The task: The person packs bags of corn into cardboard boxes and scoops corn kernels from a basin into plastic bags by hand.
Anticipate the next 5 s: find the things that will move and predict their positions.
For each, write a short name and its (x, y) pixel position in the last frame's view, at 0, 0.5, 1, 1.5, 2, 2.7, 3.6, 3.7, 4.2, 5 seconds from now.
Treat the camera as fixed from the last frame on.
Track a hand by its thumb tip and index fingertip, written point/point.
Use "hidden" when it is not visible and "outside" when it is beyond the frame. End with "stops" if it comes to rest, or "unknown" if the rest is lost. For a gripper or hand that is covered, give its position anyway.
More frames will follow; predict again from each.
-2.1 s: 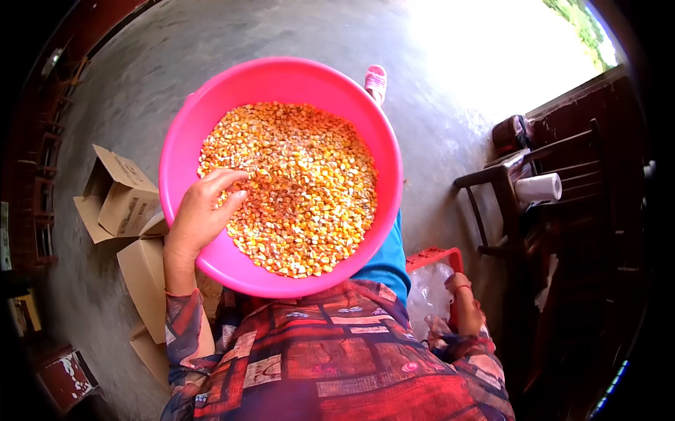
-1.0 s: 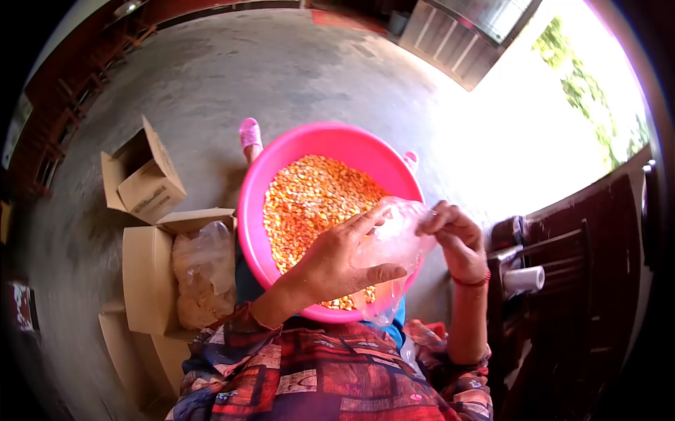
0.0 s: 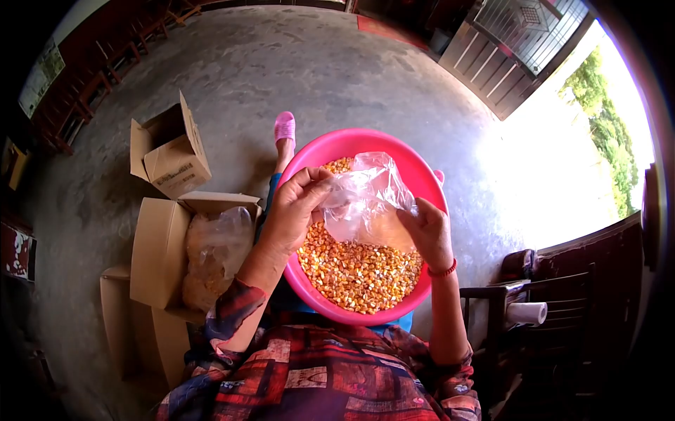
empty clear plastic bag: (369, 202) (378, 212) (372, 203) (401, 182) (403, 198) (371, 177) (389, 188) (387, 182) (393, 188) (385, 195)
left hand: (324, 183)/(329, 177) (337, 207)/(336, 193) (346, 185)/(329, 145) (360, 159)/(367, 157) (374, 160)/(371, 158) (417, 183)/(422, 160) (386, 195)/(377, 195) (376, 195)/(371, 196) (368, 189)/(366, 189) (395, 189)/(390, 187)
right hand: (399, 216)/(404, 198) (420, 199)/(415, 189) (423, 202)/(408, 209) (461, 185)/(446, 182) (433, 184)/(435, 170) (369, 191)/(362, 172) (399, 158)/(388, 158) (392, 159)/(382, 160) (390, 213)/(381, 185) (390, 235)/(383, 230)

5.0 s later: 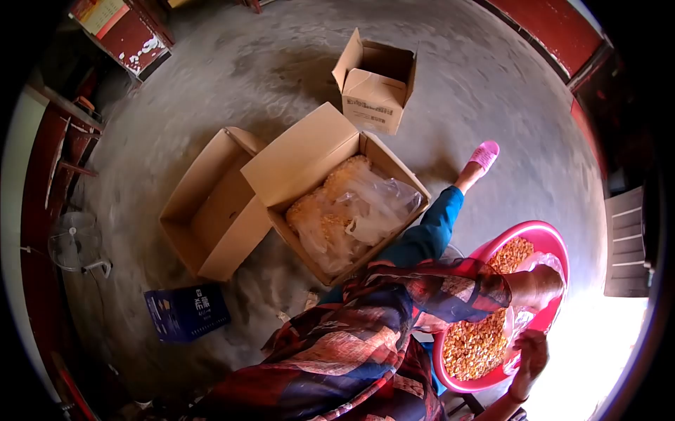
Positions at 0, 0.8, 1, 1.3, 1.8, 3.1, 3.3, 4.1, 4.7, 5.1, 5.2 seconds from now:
left hand: (542, 305)/(541, 300) (292, 238)/(281, 232) (300, 242)/(298, 233) (302, 243)/(299, 232) (296, 242)/(297, 241) (327, 256)/(338, 249) (319, 227)/(325, 220) (332, 269)/(341, 256) (316, 232)/(317, 230) (335, 261)/(340, 250) (338, 268)/(343, 258)
right hand: (526, 343)/(525, 336) (500, 327)/(497, 325) (494, 323)/(492, 320) (486, 313)/(484, 310) (496, 317)/(493, 315) (487, 328)/(484, 326) (487, 327)/(484, 325) (478, 327)/(474, 325) (472, 330)/(469, 327) (466, 332)/(463, 329) (467, 333)/(464, 330)

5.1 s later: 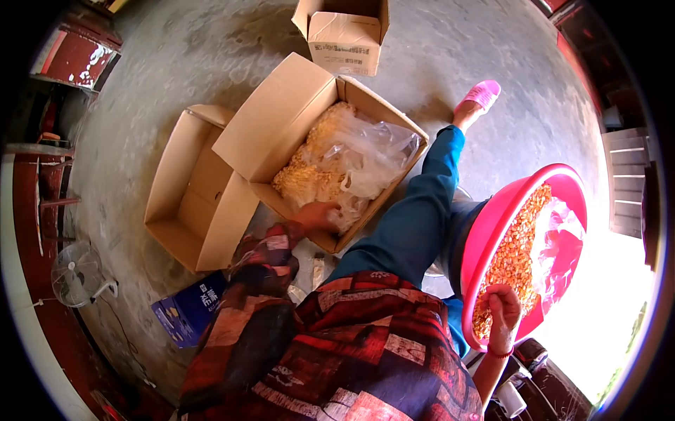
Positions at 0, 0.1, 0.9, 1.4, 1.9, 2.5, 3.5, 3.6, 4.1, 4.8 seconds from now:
left hand: (335, 226)/(338, 212) (339, 233)/(343, 220) (297, 186)/(300, 190) (330, 224)/(342, 207) (323, 218)/(325, 215) (301, 188)/(303, 192) (284, 185)/(288, 177) (284, 183)/(287, 176) (298, 203)/(300, 196) (330, 228)/(332, 213)
right hand: (493, 295)/(490, 291) (493, 295)/(490, 291) (497, 296)/(493, 294) (493, 292)/(490, 289) (492, 299)/(488, 296) (490, 319)/(486, 315) (334, 252)/(321, 234) (335, 244)/(318, 224) (345, 234)/(344, 231) (335, 196)/(336, 197)

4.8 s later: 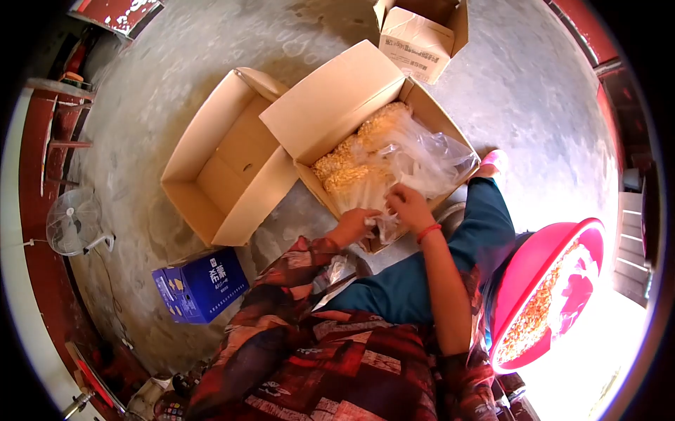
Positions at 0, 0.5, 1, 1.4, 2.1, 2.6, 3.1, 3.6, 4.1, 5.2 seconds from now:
small clear bag of corn: (361, 189) (373, 194) (372, 192) (375, 188) (383, 186) (367, 188) (382, 202) (256, 190) (196, 183) (211, 188)
left hand: (371, 228)/(376, 213) (355, 182)/(361, 185) (352, 192)/(355, 189) (353, 175)/(360, 177) (354, 187)/(359, 186) (369, 219)/(383, 203) (369, 203)/(364, 215) (195, 168)/(203, 176) (169, 173)/(176, 176) (236, 202)/(240, 196)
right hand: (391, 197)/(390, 199) (409, 192)/(407, 189) (392, 223)/(392, 222) (404, 206)/(405, 207) (423, 189)/(422, 187) (389, 214)/(388, 209) (422, 187)/(418, 186) (412, 195)/(408, 193) (409, 202)/(405, 200) (401, 217)/(398, 214)

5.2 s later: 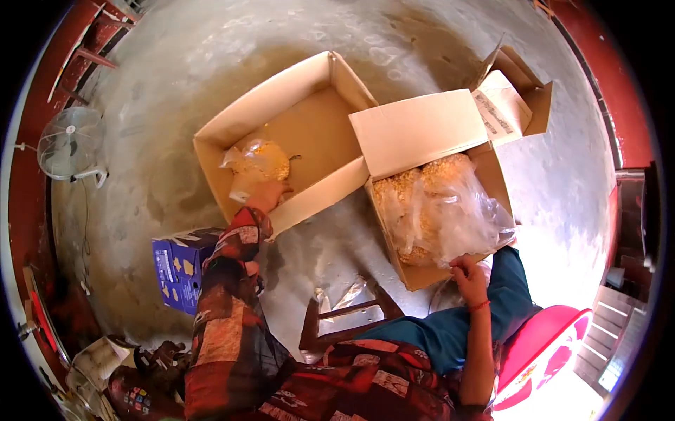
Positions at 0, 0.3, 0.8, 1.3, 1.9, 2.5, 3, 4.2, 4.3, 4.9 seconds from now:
small clear bag of corn: (258, 168) (257, 167) (256, 171) (258, 168) (265, 169) (246, 176) (248, 173) (241, 165) stops
left hand: (283, 194)/(288, 189) (286, 197)/(286, 194) (260, 214)/(261, 212) (287, 148)/(273, 131) (267, 142)/(268, 142) (214, 153)/(211, 152) (232, 159)/(232, 149) (421, 257)/(419, 253) (431, 251)/(429, 248) (472, 219)/(478, 202)
right hand: (455, 269)/(453, 265) (455, 274)/(452, 269) (450, 276)/(449, 270) (448, 279)/(445, 274) (449, 281)/(447, 276) (452, 282)/(449, 277) (454, 285)/(453, 280) (475, 268)/(475, 255) (463, 265)/(463, 250) (438, 261)/(432, 262)

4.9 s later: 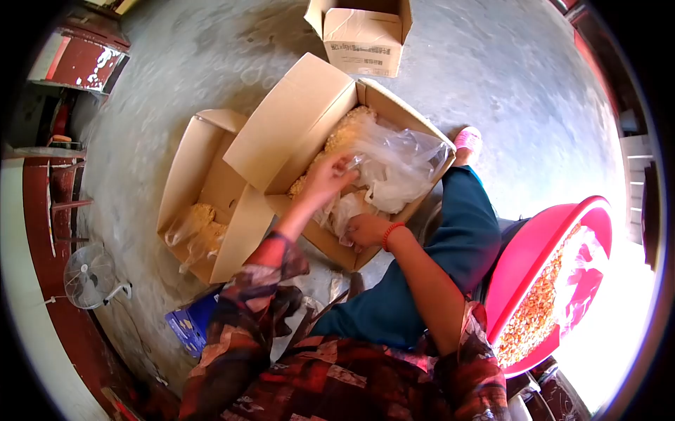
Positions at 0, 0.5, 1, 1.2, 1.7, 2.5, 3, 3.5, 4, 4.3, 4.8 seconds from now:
clear bag of corn with loose top: (388, 156) (384, 151) (289, 152) (306, 174) (342, 210) (257, 207) (233, 244) (179, 208) (226, 208) (224, 210) (225, 202)
left hand: (356, 177)/(357, 155) (366, 145)/(369, 133) (293, 145)/(294, 133) (309, 179)/(306, 162) (365, 225)/(364, 216) (222, 207)/(234, 208) (170, 231)/(179, 246) (154, 206)/(150, 199) (225, 228)/(224, 223) (233, 229)/(232, 221) (225, 209)/(219, 203)
right hand: (347, 237)/(347, 239) (345, 228)/(344, 225) (357, 203)/(354, 204) (363, 194)/(357, 194) (349, 212)/(346, 213) (357, 204)/(356, 199) (359, 216)/(359, 210) (369, 221)/(370, 217) (378, 225)/(379, 221) (377, 225)/(378, 221) (363, 245)/(365, 242)

